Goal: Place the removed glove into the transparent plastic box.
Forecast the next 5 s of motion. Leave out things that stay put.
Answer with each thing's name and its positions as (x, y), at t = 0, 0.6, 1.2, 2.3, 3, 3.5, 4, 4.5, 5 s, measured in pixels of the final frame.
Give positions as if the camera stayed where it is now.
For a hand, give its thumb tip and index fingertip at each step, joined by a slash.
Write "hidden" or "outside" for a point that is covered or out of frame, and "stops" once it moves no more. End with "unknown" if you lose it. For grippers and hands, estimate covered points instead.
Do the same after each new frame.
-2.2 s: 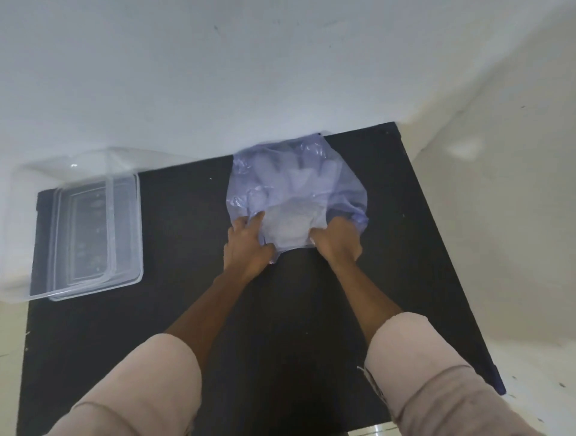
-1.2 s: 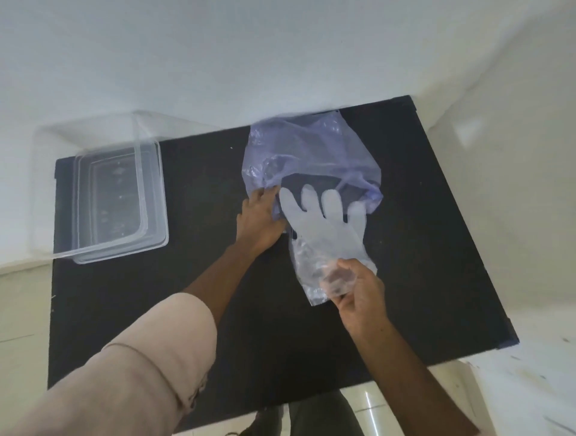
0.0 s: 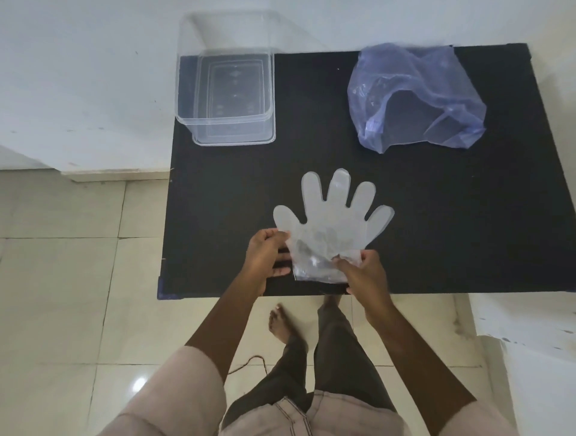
transparent plastic glove: (331, 229) (329, 232) (330, 231) (367, 186) (386, 133) (375, 103) (347, 59) (345, 11) outside
left hand: (289, 240)/(288, 241) (271, 253)/(294, 270) (288, 267)/(293, 273) (327, 304)/(310, 261) (367, 122)/(344, 66) (331, 85)/(332, 86) (294, 56)/(297, 54) (292, 16)/(290, 26) outside
right hand: (333, 257)/(353, 253) (288, 276)/(303, 265) (308, 253)/(311, 263) (387, 136)/(385, 145) (387, 68)/(384, 85) (438, 98)/(480, 9) (395, 37)/(400, 7) outside outside

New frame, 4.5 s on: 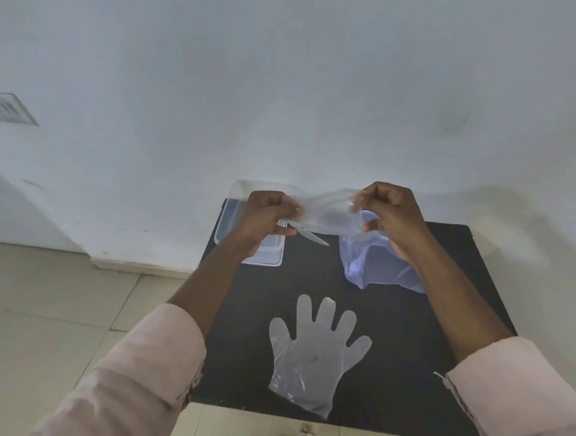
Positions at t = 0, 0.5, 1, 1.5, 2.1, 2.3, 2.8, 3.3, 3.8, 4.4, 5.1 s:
transparent plastic glove: (326, 214) (336, 207) (288, 186) (281, 189) (277, 178) (276, 173) (274, 178) (272, 183) (272, 187) (255, 179) (260, 173)
left hand: (298, 214)/(297, 216) (304, 178)/(310, 182) (251, 161)/(258, 162) (247, 160)/(254, 161) (252, 159)/(260, 163) (250, 156)/(256, 158) (247, 153)/(252, 157) (247, 156)/(254, 156) (243, 164)/(247, 168) (237, 141)/(244, 148) (237, 180)/(242, 183)
right hand: (358, 200)/(355, 206) (358, 177)/(355, 180) (303, 165)/(296, 166) (292, 158)/(287, 160) (276, 146)/(276, 152) (286, 151)/(284, 157) (292, 161)/(287, 161) (287, 158)/(283, 164) (290, 163)/(286, 167) (271, 148)/(269, 150) (267, 184)/(269, 189)

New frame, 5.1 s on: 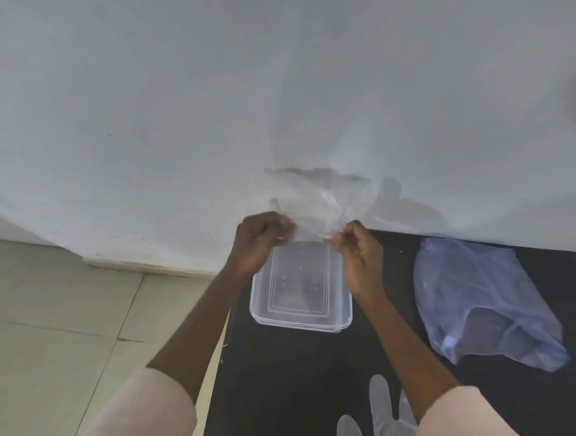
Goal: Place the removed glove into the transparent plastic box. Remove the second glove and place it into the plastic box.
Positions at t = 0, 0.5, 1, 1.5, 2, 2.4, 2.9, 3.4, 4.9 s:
transparent plastic glove: (315, 203) (306, 240) (302, 265) (299, 272) (298, 277) stops
transparent plastic glove: (387, 423) (387, 423) (387, 423) (387, 423) (387, 423) (387, 423) (387, 423) (384, 433) outside
left hand: (284, 223)/(293, 228) (290, 264)/(288, 268) (284, 300)/(283, 294) (284, 314)/(284, 296) (299, 254)/(304, 245) (386, 330)/(395, 326) outside outside outside
right hand: (336, 233)/(341, 244) (314, 266)/(318, 271) (335, 296)/(324, 294) (319, 308)/(304, 302) (324, 275)/(321, 262) (412, 327)/(406, 325) outside outside outside

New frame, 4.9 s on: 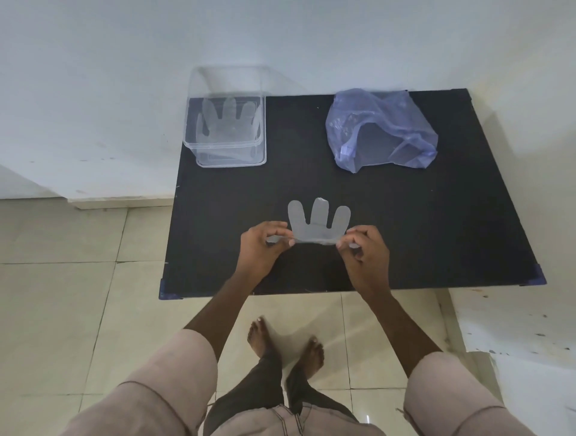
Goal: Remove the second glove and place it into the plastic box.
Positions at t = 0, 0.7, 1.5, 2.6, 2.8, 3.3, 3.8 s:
transparent plastic glove: (317, 230) (291, 185) (228, 52) (235, 122) (235, 132) (239, 139) (240, 141)
left hand: (290, 240)/(290, 236) (253, 137)/(257, 144) outside (213, 125)/(215, 126) (214, 141)/(220, 137) (208, 148)/(213, 149) (205, 147)/(206, 149)
right hand: (342, 239)/(344, 240) (307, 138)/(304, 140) outside (229, 108)/(231, 112) (228, 115)/(232, 118) (245, 141)/(241, 145) (251, 144)/(253, 146)

